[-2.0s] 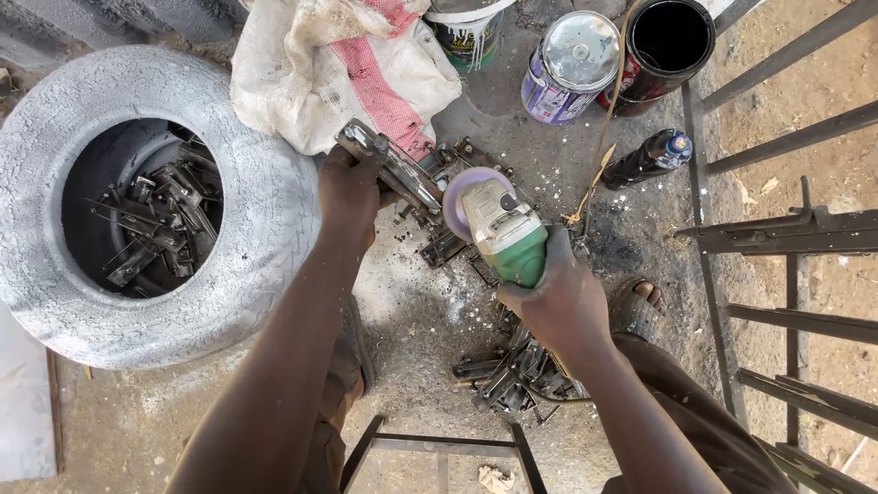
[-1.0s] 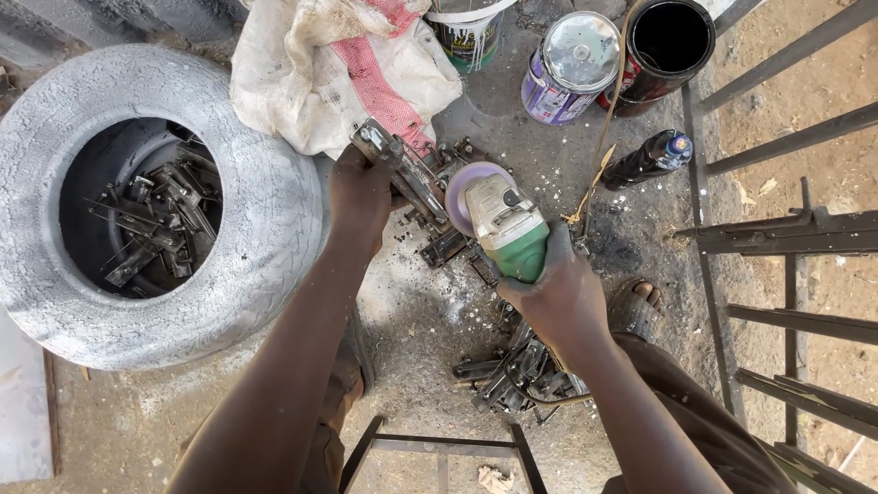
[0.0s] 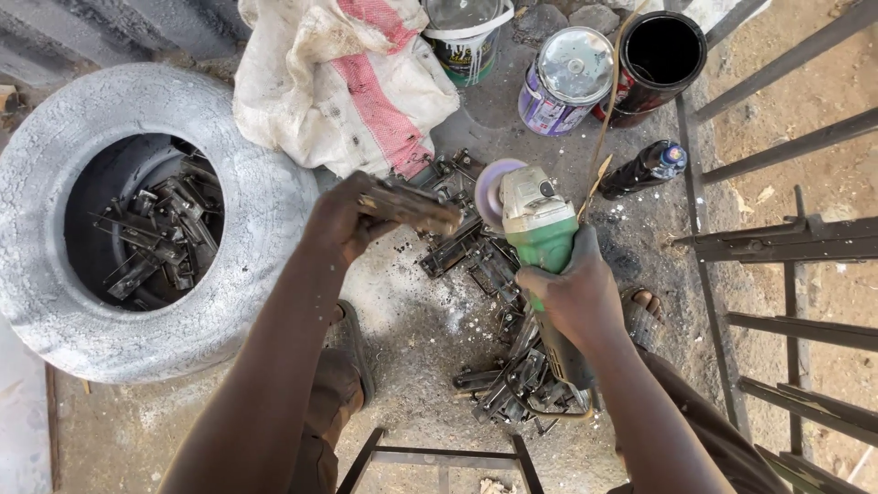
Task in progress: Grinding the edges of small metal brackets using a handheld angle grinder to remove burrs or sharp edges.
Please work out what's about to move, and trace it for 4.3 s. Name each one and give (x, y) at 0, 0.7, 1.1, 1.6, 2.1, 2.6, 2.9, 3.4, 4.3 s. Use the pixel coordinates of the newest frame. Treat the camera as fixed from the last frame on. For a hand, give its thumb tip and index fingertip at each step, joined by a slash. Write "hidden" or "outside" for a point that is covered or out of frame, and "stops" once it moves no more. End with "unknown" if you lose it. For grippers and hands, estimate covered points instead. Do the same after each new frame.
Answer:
green angle grinder: (546, 257) (581, 240) (573, 244) (563, 244) (562, 243) (524, 266) (518, 273) (519, 268) (529, 304)
metal bracket with rod: (407, 209) (388, 120) (383, 117) (417, 195) (450, 223) (421, 199) (417, 195) (413, 188) (380, 167)
left hand: (374, 177)/(378, 186) (377, 178)/(383, 150) (365, 173)/(379, 108) (398, 148)/(423, 173) (456, 171)/(460, 197) (412, 149)/(432, 173) (399, 152)/(425, 172) (396, 146)/(413, 166) (349, 130)/(379, 143)
right hand: (520, 279)/(560, 243) (539, 244)/(577, 227) (530, 243)/(567, 223) (522, 249)/(564, 219) (531, 262)/(575, 220) (501, 301)/(525, 238) (495, 309)/(520, 245) (495, 301)/(522, 241) (509, 353)/(503, 278)

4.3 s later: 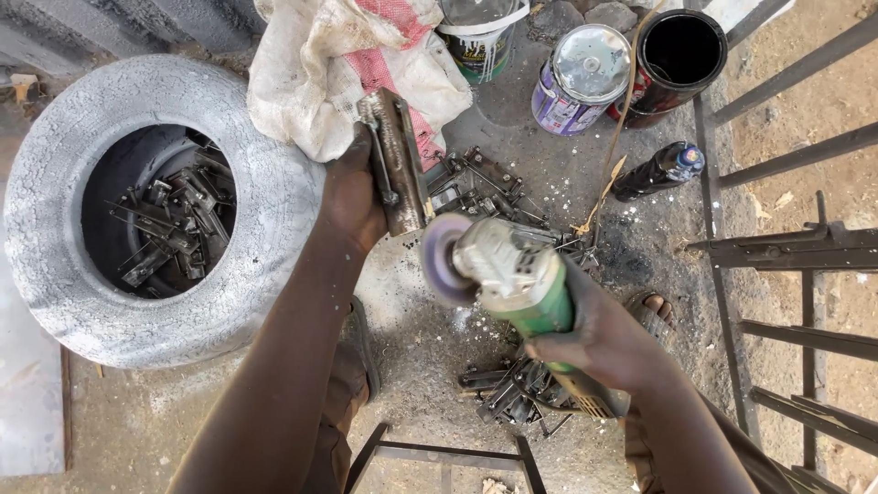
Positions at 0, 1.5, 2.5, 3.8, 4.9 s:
green angle grinder: (540, 305) (531, 274) (529, 276) (506, 313) (515, 281)
metal bracket with rod: (395, 162) (413, 195) (399, 181) (376, 152) (367, 153)
left hand: (365, 124)/(395, 138) (389, 155)/(414, 166) (370, 147)/(391, 158) (332, 100)/(366, 90) (302, 105)/(347, 99)
right hand: (519, 353)/(516, 277) (506, 307)/(530, 240) (513, 313)/(533, 248) (491, 327)/(491, 285) (482, 307)/(505, 259)

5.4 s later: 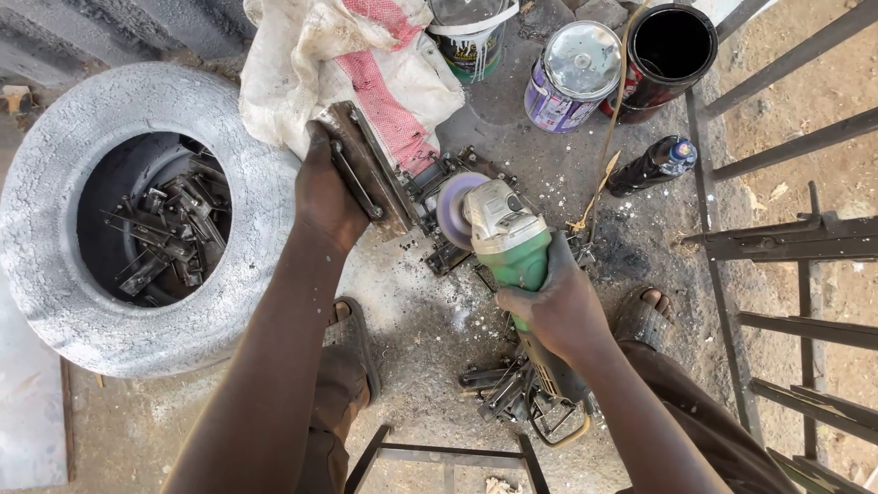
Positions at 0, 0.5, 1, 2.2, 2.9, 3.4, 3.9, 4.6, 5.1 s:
green angle grinder: (521, 269) (542, 255) (529, 260) (528, 272) (531, 277) (530, 277) (528, 273) (533, 277) (533, 285)
metal bracket with rod: (368, 170) (425, 202) (452, 219) (430, 212) (428, 210) (427, 212) (422, 214) (432, 216) (431, 204)
left hand: (314, 137)/(353, 141) (376, 133)/(426, 160) (408, 161)/(435, 185) (412, 166)/(434, 179) (417, 155)/(438, 174) (412, 163)/(429, 172) (414, 165)/(429, 174) (422, 167)/(440, 180) (412, 151)/(438, 171)
right hand: (493, 297)/(519, 249) (512, 281)/(549, 239) (510, 281)/(545, 248) (502, 288)/(516, 251) (506, 283)/(514, 252) (508, 285)/(513, 256) (502, 286)/(513, 255) (505, 289)/(520, 250) (511, 300)/(517, 265)

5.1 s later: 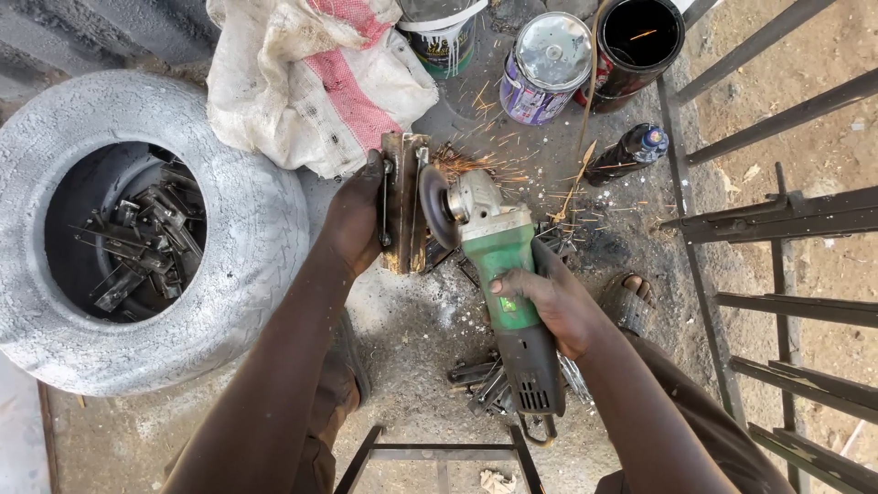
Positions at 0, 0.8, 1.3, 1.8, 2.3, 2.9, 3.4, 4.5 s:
green angle grinder: (508, 280) (496, 269) (580, 256) (656, 278) (663, 274) (610, 281) (572, 268) (483, 270)
metal bracket with rod: (403, 203) (174, 179) hidden hidden hidden hidden hidden hidden
metal bracket with rod: hidden hidden hidden hidden hidden (452, 248) (403, 184) (406, 198)
left hand: (380, 150)/(409, 169) (172, 160)/(146, 173) (362, 189)/(361, 191) (460, 340)/(460, 343) (499, 381)/(491, 364) (443, 283)/(422, 260) (423, 166)/(408, 155) (391, 143)/(413, 159)
right hand: (486, 296)/(492, 261) (458, 271)/(485, 251) (562, 247)/(580, 231) (643, 269)/(662, 249) (651, 268)/(661, 248) (589, 265)/(611, 242) (540, 259)/(566, 238) (456, 279)/(471, 234)

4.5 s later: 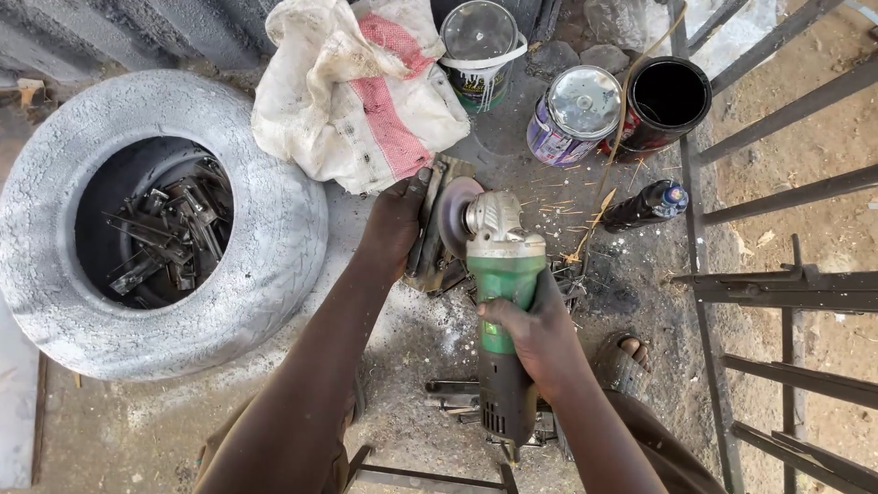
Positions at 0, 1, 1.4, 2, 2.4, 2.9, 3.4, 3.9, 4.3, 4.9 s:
green angle grinder: (505, 303) (502, 309) (495, 318) (497, 314) (500, 313) (502, 316) (506, 312) (504, 315) (514, 312) (516, 316)
left hand: (429, 172)/(448, 189) (420, 170)/(437, 187) (405, 183)/(422, 198) (403, 171)/(423, 185) (405, 168)/(424, 182) (415, 175)/(432, 192) (410, 178)/(428, 192) (409, 169)/(427, 187) (421, 180)/(438, 198) (416, 181)/(433, 196)
right hand: (479, 310)/(495, 267) (460, 317)/(488, 290) (456, 321)/(482, 291) (464, 319)/(488, 292) (460, 323)/(487, 294) (464, 321)/(489, 296) (469, 316)/(492, 296) (466, 323)/(493, 294) (484, 313)/(503, 286) (485, 317)/(508, 287)

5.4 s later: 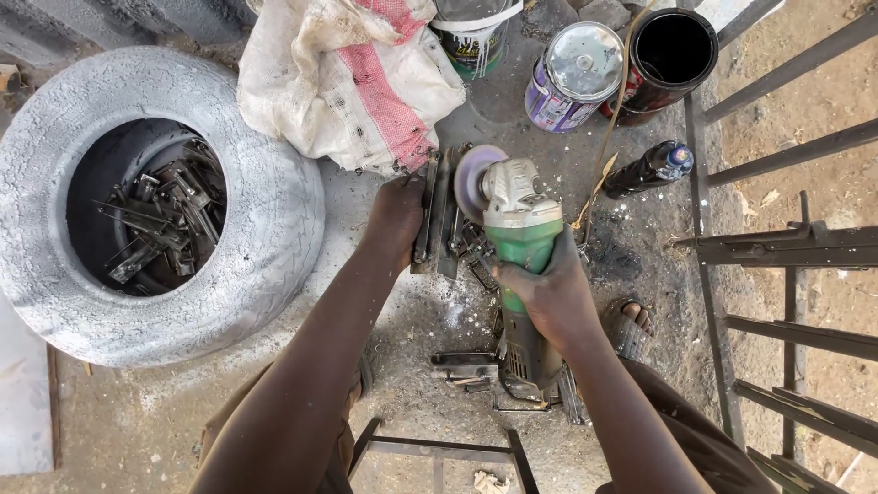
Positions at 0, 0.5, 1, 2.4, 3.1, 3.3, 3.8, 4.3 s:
green angle grinder: (523, 261) (512, 272) stops
left hand: (419, 176)/(435, 184) (406, 173)/(423, 181) (403, 170)/(420, 177) (394, 179)/(412, 185) (387, 181)/(404, 186) (387, 185)/(405, 189) (387, 185)/(405, 188) (384, 192)/(401, 194)
right hand: (481, 272)/(516, 229) (477, 299)/(505, 246) (479, 303)/(501, 249) (485, 305)/(508, 252) (491, 299)/(514, 246) stops

